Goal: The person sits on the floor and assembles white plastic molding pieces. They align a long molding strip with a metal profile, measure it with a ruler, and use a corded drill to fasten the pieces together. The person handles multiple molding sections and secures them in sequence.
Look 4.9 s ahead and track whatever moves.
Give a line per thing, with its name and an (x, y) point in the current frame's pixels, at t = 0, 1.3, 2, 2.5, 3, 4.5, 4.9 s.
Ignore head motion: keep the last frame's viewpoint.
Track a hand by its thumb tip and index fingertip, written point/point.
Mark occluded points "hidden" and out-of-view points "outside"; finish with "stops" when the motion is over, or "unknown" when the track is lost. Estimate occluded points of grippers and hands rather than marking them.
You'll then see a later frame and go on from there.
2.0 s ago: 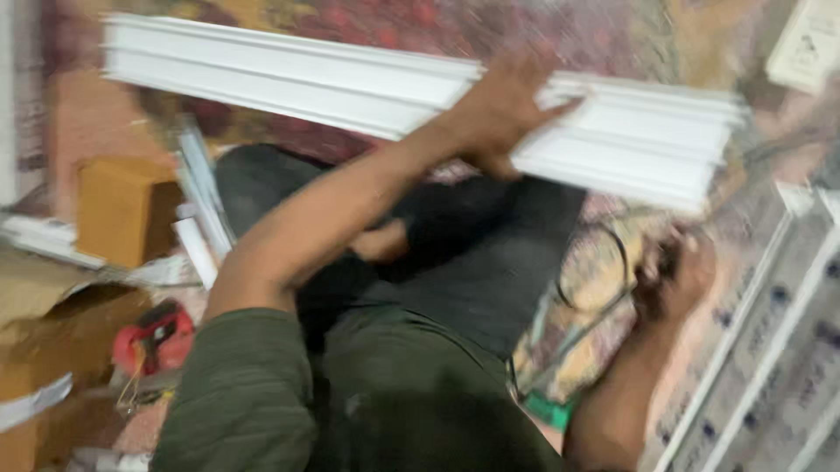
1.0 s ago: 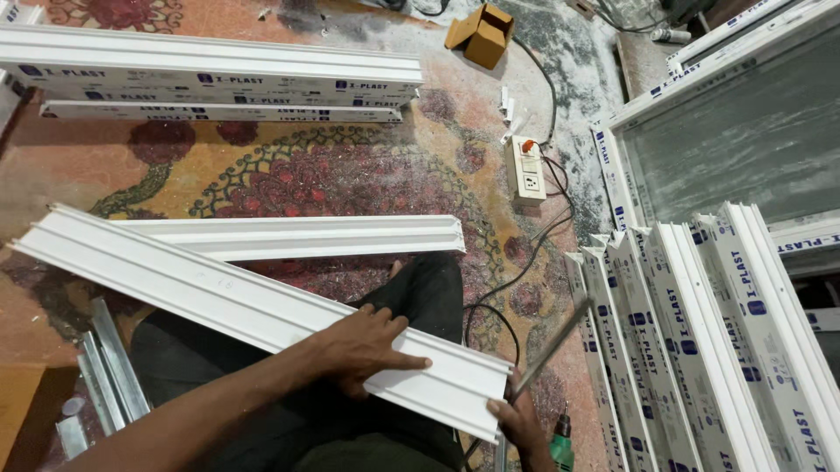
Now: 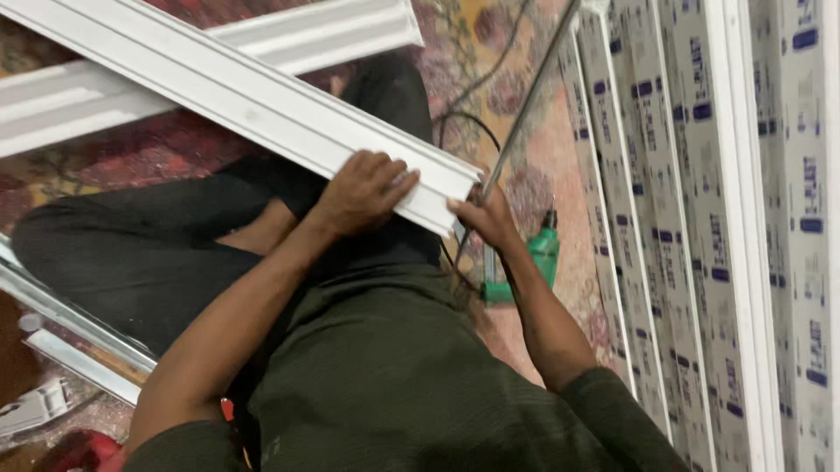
long white plastic molding profile: (230, 92) (321, 129) (313, 141) (323, 146) (329, 144) (325, 142) (319, 144)
long thin metal strip: (505, 157) (617, 310) (599, 310) (616, 306) (609, 303) (561, 276) (658, 233)
left hand: (396, 198)/(414, 175) (413, 215)/(417, 167) (404, 223)/(414, 175) (407, 222)/(413, 174) (406, 222)/(420, 174) (401, 224)/(409, 175) (396, 241)/(388, 211)
right hand: (450, 208)/(460, 166) (616, 314)/(612, 304) (602, 315)/(595, 316) (607, 305)/(605, 306) (573, 289)/(575, 293) (537, 266)/(547, 283) (658, 270)/(648, 279)

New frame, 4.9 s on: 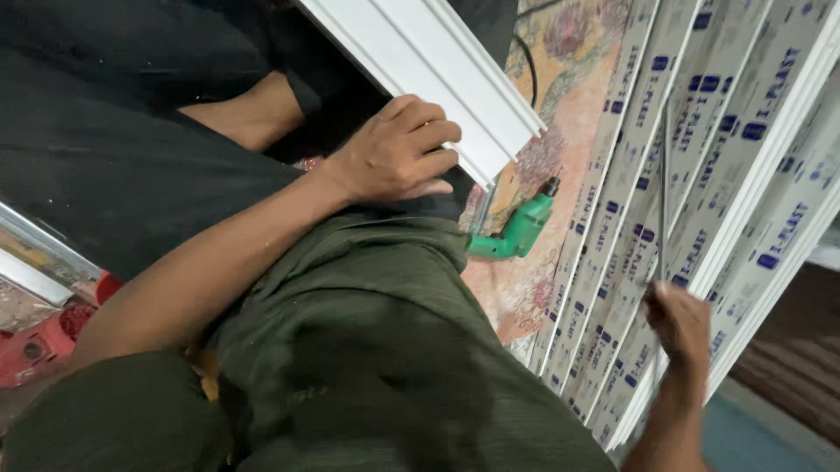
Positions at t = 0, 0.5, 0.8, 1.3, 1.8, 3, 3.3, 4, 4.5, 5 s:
long white plastic molding profile: (394, 33) (397, 48) (398, 56) (411, 54) (401, 28) (393, 36) (398, 44) (402, 43) (400, 42) (392, 43)
long thin metal strip: (663, 249) (488, 184) (488, 184) (490, 187) (604, 209) (588, 263) (608, 278) (619, 288) (607, 275) (574, 253)
left hand: (441, 187)/(451, 152) (412, 156)/(404, 76) (400, 141)/(385, 60) (400, 141)/(388, 62) (444, 163)/(476, 77) (432, 154)/(488, 60) (430, 153)/(490, 60) (430, 152)/(492, 61) (429, 152)/(490, 59) (428, 152)/(485, 56)
right hand: (650, 282)/(634, 287) (492, 197)/(489, 181) (494, 195)/(486, 180) (487, 183)/(484, 185) (612, 243)/(605, 241) (567, 250)/(561, 251) (604, 279)/(598, 281) (626, 297)/(620, 297) (605, 278)/(599, 279) (554, 240)/(549, 242)

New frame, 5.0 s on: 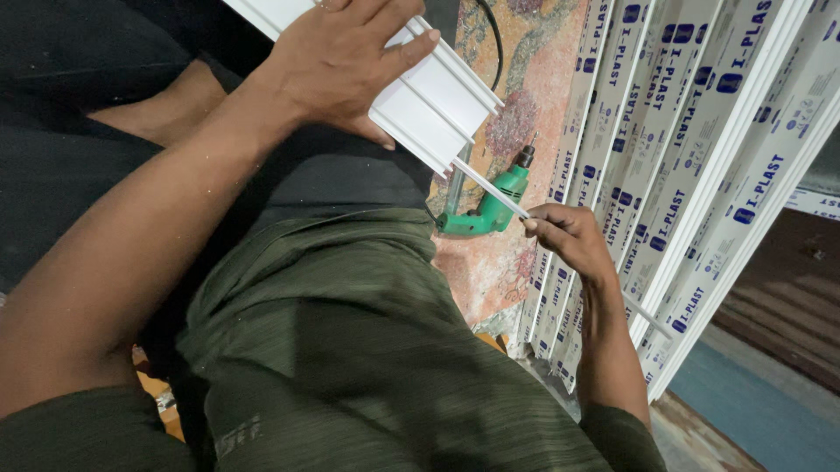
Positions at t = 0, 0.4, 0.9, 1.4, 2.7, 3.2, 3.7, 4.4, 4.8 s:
long white plastic molding profile: (322, 26) (320, 28) (315, 14) (329, 21) (330, 30) outside outside outside outside
long thin metal strip: (551, 236) (547, 239) (542, 236) (524, 220) (485, 200) (591, 241) (330, 52) stops
left hand: (382, 144)/(428, 32) (381, 145)/(427, 34) (384, 141)/(431, 31) (383, 139)/(431, 30) (382, 142)/(424, 36) (336, 91)/outside outside outside outside
right hand: (530, 222)/(526, 225) (527, 225)/(525, 231) (514, 218)/(512, 222) (490, 197)/(492, 204) (451, 167)/(454, 173) (585, 248)/(583, 252) (507, 134)/(529, 115) outside outside

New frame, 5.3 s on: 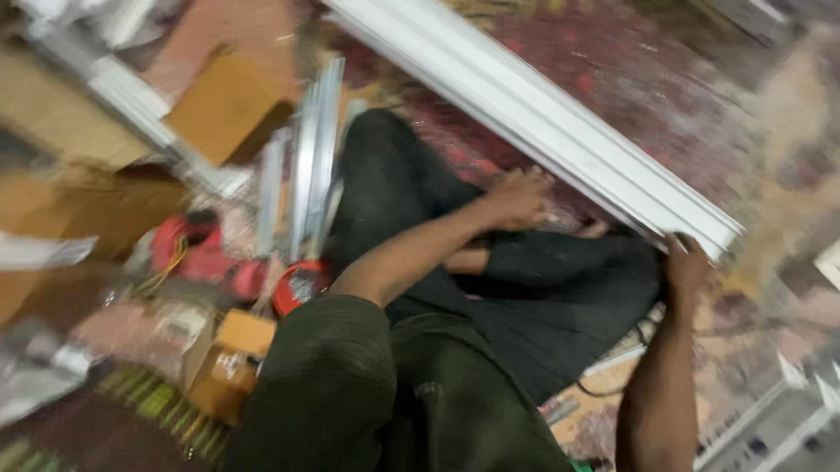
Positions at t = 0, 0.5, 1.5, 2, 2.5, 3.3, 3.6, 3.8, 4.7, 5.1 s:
long white plastic molding profile: (512, 98) (614, 166) stops
green corded drill: hidden hidden outside outside outside outside (623, 439) (637, 417) (643, 308) (697, 203)
small metal screw: hidden hidden hidden hidden hidden (544, 300) (523, 275) (529, 261) (567, 213) hidden
left hand: (548, 220)/(548, 192) (274, 202)/(274, 196) (386, 290)/(384, 275) (362, 296)/(361, 281) (333, 294)/(334, 293) (536, 289)/(527, 280) (511, 264)/(512, 257) (524, 252)/(524, 252) (563, 201)/(562, 206) (572, 214)/(566, 205)
right hand: (670, 233)/(674, 230) (620, 322)/(612, 311) outside outside outside outside outside outside/(677, 461) (625, 373)/(650, 339) (694, 276)/(759, 231)

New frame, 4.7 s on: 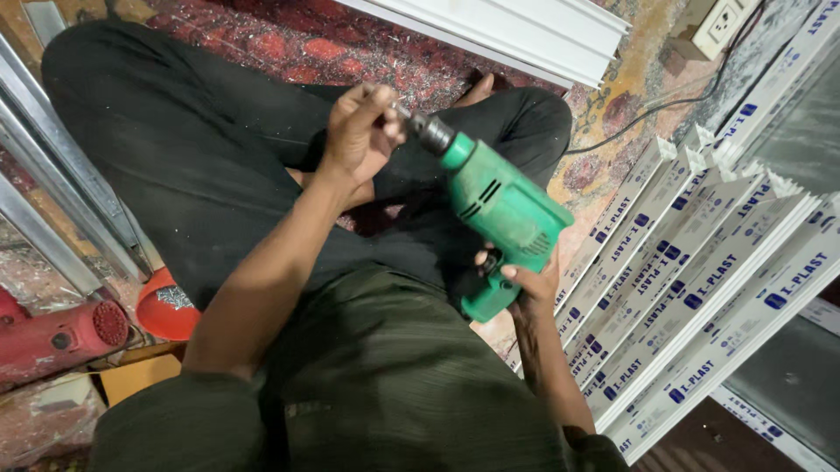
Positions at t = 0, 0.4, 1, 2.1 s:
green corded drill: (503, 210) (532, 69) (514, 9) outside
left hand: (384, 95)/(385, 101) (403, 97)/(393, 86) (403, 94)/(393, 80) (343, 25)/(361, 39)
right hand: (506, 266)/(518, 214) (540, 145)/(588, 68) (528, 83)/outside (480, 55)/outside

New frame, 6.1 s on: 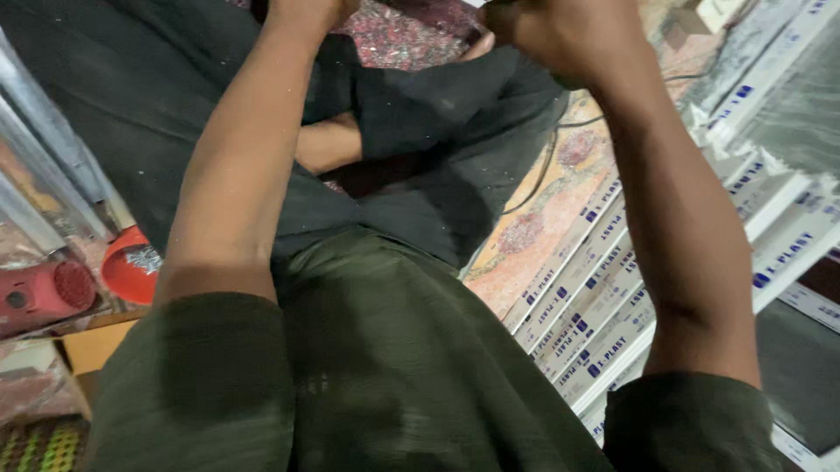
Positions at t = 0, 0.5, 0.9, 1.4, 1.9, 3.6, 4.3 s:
green corded drill: (558, 52) (669, 40) (614, 277) (536, 311) (494, 289) stops
right hand: (494, 21)/(504, 8) (655, 130)/(729, 52) (598, 303)/(606, 291) (520, 322)/(514, 313) (548, 283)/(559, 286) outside outside

